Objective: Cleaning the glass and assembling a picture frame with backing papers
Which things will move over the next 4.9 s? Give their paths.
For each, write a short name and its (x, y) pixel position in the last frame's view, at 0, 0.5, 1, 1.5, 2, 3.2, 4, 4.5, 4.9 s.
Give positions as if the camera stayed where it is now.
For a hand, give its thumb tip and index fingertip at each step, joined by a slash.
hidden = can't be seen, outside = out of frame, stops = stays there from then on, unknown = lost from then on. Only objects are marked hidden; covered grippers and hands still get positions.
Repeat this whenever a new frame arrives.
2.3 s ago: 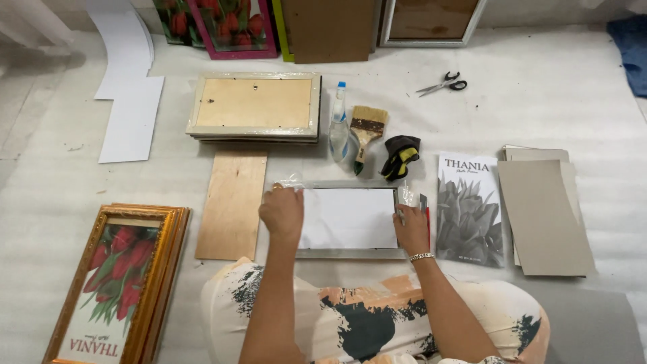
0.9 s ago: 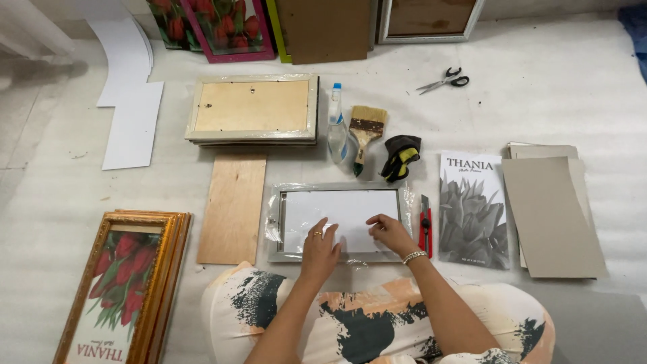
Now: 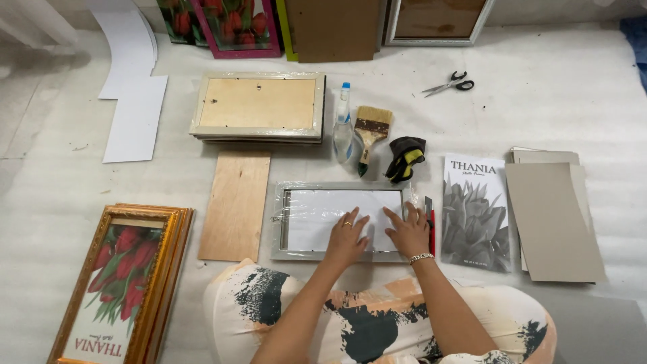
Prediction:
left hand: (366, 240)/(367, 217) (274, 226)/(274, 207) (286, 225)/(277, 203) (272, 218)/(272, 205) (282, 212)/(281, 196) (281, 203)/(269, 197) (331, 219)/(331, 200) (243, 230)/(202, 216) (205, 223)/(202, 221)
right hand: (387, 231)/(385, 209) (377, 226)/(378, 207) (379, 229)/(380, 210) (384, 220)/(388, 202) (385, 224)/(388, 205) (389, 214)/(406, 198) (379, 223)/(386, 204) stops

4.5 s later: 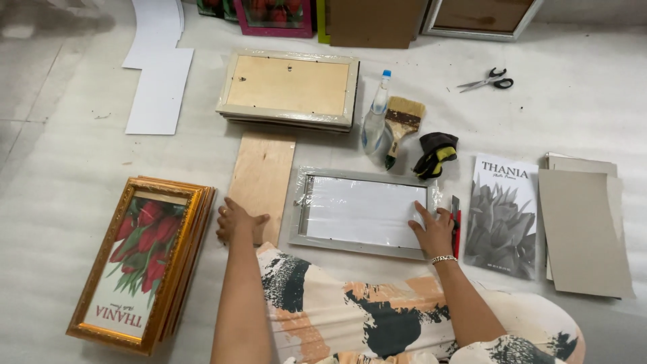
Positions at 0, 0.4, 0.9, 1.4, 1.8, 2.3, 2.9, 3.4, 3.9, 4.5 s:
plywood backing board: (260, 188) (254, 188) (268, 168) (352, 198) (336, 208) (308, 201) (313, 204) (337, 207) (354, 210) (361, 211)
left hand: (266, 216)/(226, 199) (227, 206)/(224, 204) (241, 191)/(245, 189) (332, 246)/(318, 207) (271, 191)/(271, 190) (249, 181)/(249, 181) (282, 198)/(251, 181) (306, 202)/(275, 184) (322, 205)/(292, 189) (329, 205)/(299, 189)
right hand: (407, 222)/(416, 203) (408, 221)/(415, 202) (416, 216)/(425, 200) (420, 212)/(415, 203) (412, 211)/(403, 205) (411, 223)/(421, 202) (411, 223)/(421, 201) (412, 223)/(421, 202) (414, 218)/(423, 199) (408, 224)/(420, 202)

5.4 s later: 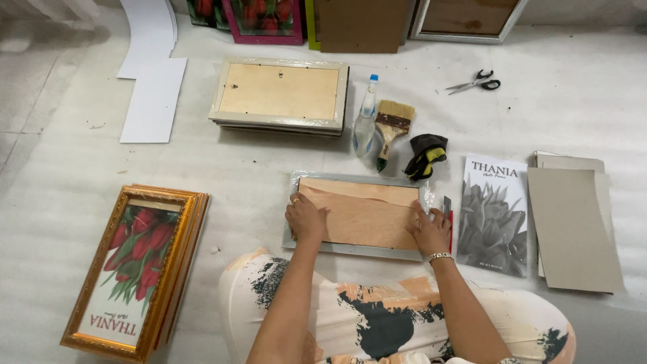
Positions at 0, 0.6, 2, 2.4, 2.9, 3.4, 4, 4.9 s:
left hand: (328, 210)/(298, 196) (329, 211)/(301, 197) (302, 223)/(295, 210) (307, 220)/(298, 212) (308, 217)/(303, 211) (328, 234)/(327, 229) (328, 233)/(330, 237) (327, 233)/(329, 235)
right hand: (407, 226)/(416, 204) (407, 225)/(416, 203) (408, 225)/(417, 206) (408, 226)/(408, 222) (393, 246)/(397, 238) (395, 244)/(398, 240) (396, 245)/(398, 242) (392, 192)/(389, 185)

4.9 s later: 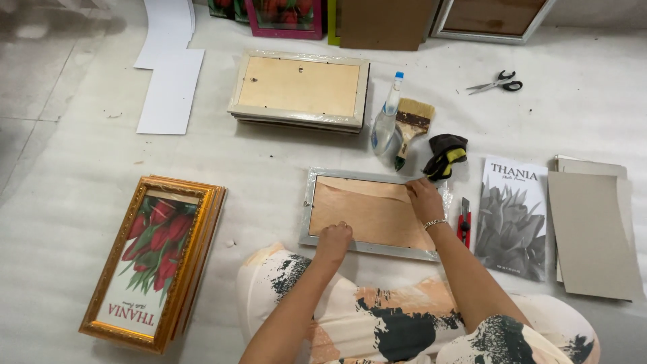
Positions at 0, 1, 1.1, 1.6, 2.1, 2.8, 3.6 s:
gold picture frame with grey back: (372, 214) (372, 214) (372, 214) (372, 214) (373, 215) (370, 220) (342, 195)
plywood backing board: (372, 213) (372, 213) (372, 213) (372, 213) (373, 214) (370, 219) (340, 196)
left hand: (342, 232)/(344, 234) (341, 183)/(345, 180) (341, 182)/(346, 180) (343, 185)/(346, 184) (314, 200)/(302, 187) (304, 209)/(299, 201) (259, 197)/(259, 188)
right hand: (409, 193)/(407, 185) (408, 191)/(407, 182) (408, 191)/(407, 182) (407, 192)/(405, 184) (447, 219)/(445, 210) (433, 225)/(440, 217) (430, 207)/(427, 200)

